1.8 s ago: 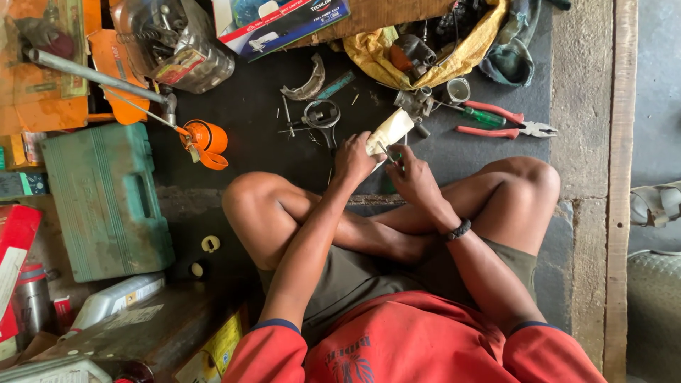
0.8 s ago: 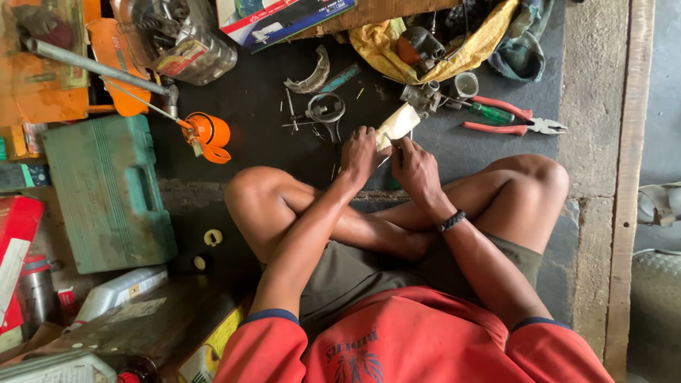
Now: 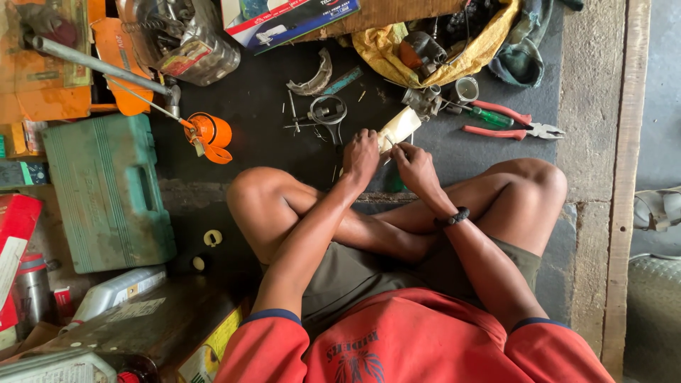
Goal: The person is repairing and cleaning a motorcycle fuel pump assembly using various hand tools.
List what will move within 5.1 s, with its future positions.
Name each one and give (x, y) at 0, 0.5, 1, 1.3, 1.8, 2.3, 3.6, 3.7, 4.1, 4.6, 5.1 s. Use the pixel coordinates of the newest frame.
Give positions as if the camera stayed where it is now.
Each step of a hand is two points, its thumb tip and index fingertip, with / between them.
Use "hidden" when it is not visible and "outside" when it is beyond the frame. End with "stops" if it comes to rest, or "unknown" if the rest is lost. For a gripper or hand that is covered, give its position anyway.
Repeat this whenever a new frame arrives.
cream plastic fuel pump assembly: (394, 132) (393, 132) (391, 132) (391, 132) (396, 131) (396, 131) (379, 136) (380, 137) (377, 138) (380, 136) (385, 135)
small green-handled screwdriver: (396, 148) (396, 148) (394, 149) (396, 148) (398, 145) (400, 144) (412, 142) (406, 145) (402, 146) (409, 141) (407, 137)
left hand: (372, 140)/(370, 135) (372, 142)/(370, 137) (382, 145)/(370, 136) (374, 139)/(370, 132) (373, 137)/(373, 127) (374, 137)/(374, 133) (385, 140)/(360, 140) (375, 122)/(364, 141) (364, 111)/(363, 135) (371, 120)/(367, 138) (382, 133)/(376, 123)
right hand: (397, 147)/(394, 153) (396, 147)/(393, 149) (395, 150)/(394, 151) (396, 149)/(395, 149) (397, 145)/(396, 149) (399, 142)/(397, 151) (407, 148)/(412, 143) (404, 152)/(406, 143) (401, 154)/(401, 142) (406, 150)/(406, 136) (406, 134)/(412, 127)

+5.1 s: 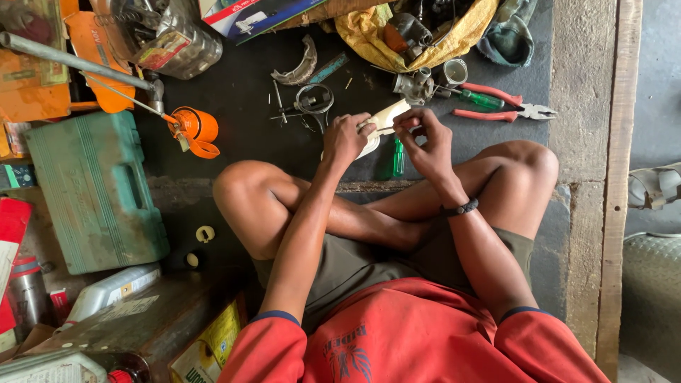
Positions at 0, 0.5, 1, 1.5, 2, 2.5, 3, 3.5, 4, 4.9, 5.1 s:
small green-handled screwdriver: (398, 129) (396, 132) (392, 135) (393, 134) (396, 141) (394, 144) (390, 145) (397, 138) stops
left hand: (374, 125)/(367, 115) (377, 120)/(365, 116) (382, 122)/(367, 126) (382, 121)/(369, 123) (382, 120)/(369, 121) (384, 124)/(365, 124) (386, 124)/(365, 130) (389, 123)/(367, 132) stops
right hand: (397, 126)/(403, 118) (394, 132)/(398, 125) (384, 139)/(393, 129) (387, 133)/(392, 123) (384, 140)/(386, 132) (393, 144)/(399, 144) (389, 148)/(391, 149) (401, 138)/(408, 136) (398, 146)/(412, 145) (395, 145)/(406, 143) (397, 145)/(414, 145)

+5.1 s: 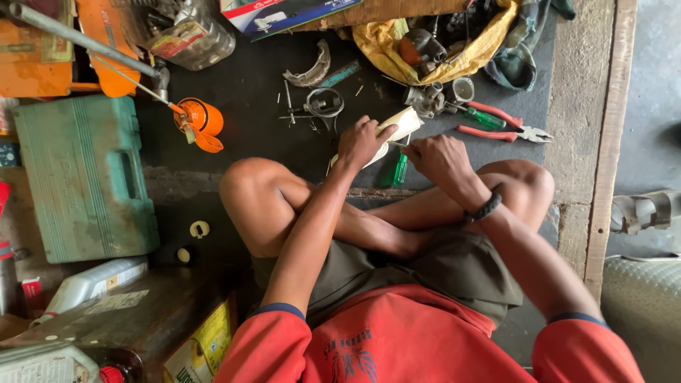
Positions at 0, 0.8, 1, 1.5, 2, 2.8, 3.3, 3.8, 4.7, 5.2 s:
right hand: (404, 150)/(419, 152) (404, 143)/(413, 144) (403, 144)/(415, 145) (413, 146)/(420, 147) (413, 143)/(420, 147) (409, 141)/(417, 144) (416, 147)/(421, 148) (404, 149)/(417, 151) (405, 144)/(408, 145) (417, 137)/(428, 142)

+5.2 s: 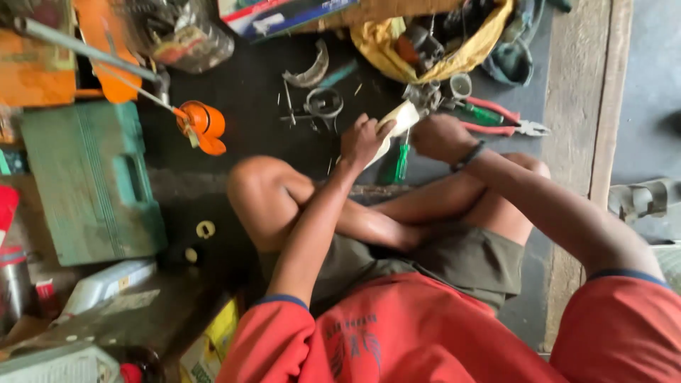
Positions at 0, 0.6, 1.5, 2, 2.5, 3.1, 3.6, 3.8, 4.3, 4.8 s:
cream plastic fuel pump assembly: (389, 129) (386, 134) (370, 123) (377, 127) (386, 131) (386, 127) (383, 127) (384, 129) (378, 129) (376, 129)
small green-handled screwdriver: hidden (423, 124) (415, 123) (424, 125) (465, 108) (448, 112) (424, 119) (413, 137) (402, 154) (400, 152)
left hand: (395, 128)/(376, 135) (389, 126)/(370, 141) (374, 134)/(377, 142) (355, 146)/(356, 114) (364, 146)/(366, 116) (357, 137)/(363, 125) (378, 160)/(363, 141) (381, 161)/(369, 152) stops
right hand: (418, 140)/(429, 144) (420, 127)/(419, 123) (413, 130)/(419, 124) (425, 128)/(424, 124) (463, 113)/(457, 113) (441, 119)/(442, 116) (423, 124)/(421, 127) (411, 135)/(409, 143) (404, 153)/(403, 155) (403, 152)/(403, 150)

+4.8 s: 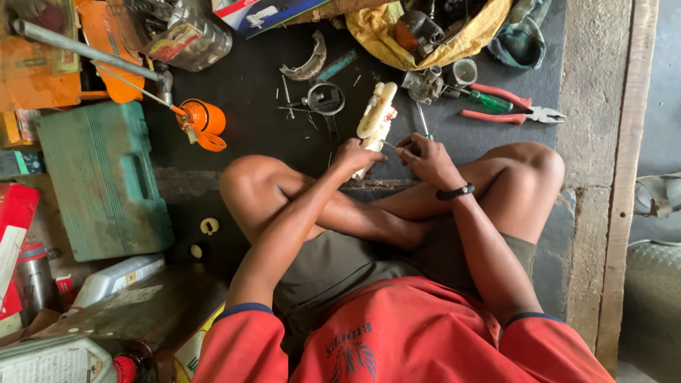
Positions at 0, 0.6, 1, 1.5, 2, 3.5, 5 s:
left hand: (384, 157)/(369, 151) (390, 161)/(376, 160) (382, 166)/(374, 168) (381, 165)/(371, 161) (377, 165)/(368, 160) (380, 161)/(372, 157) (360, 159)/(356, 132)

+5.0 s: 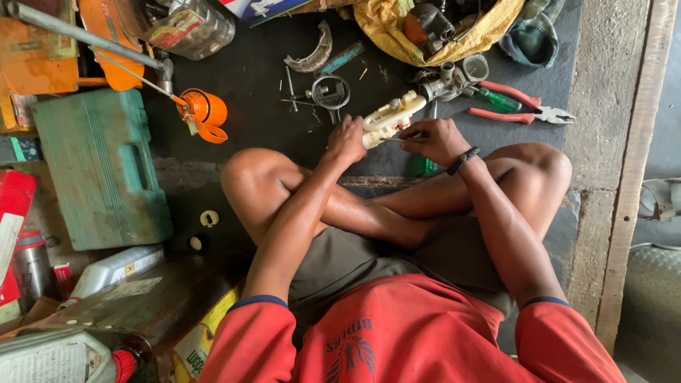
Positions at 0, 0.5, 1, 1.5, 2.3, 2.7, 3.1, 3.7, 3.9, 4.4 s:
left hand: (362, 153)/(358, 125) (360, 150)/(358, 126) (378, 160)/(364, 116) stops
right hand: (404, 145)/(403, 135) (400, 145)/(398, 136) (397, 144)/(401, 138) (395, 147)/(398, 141) (392, 142)/(394, 137) stops

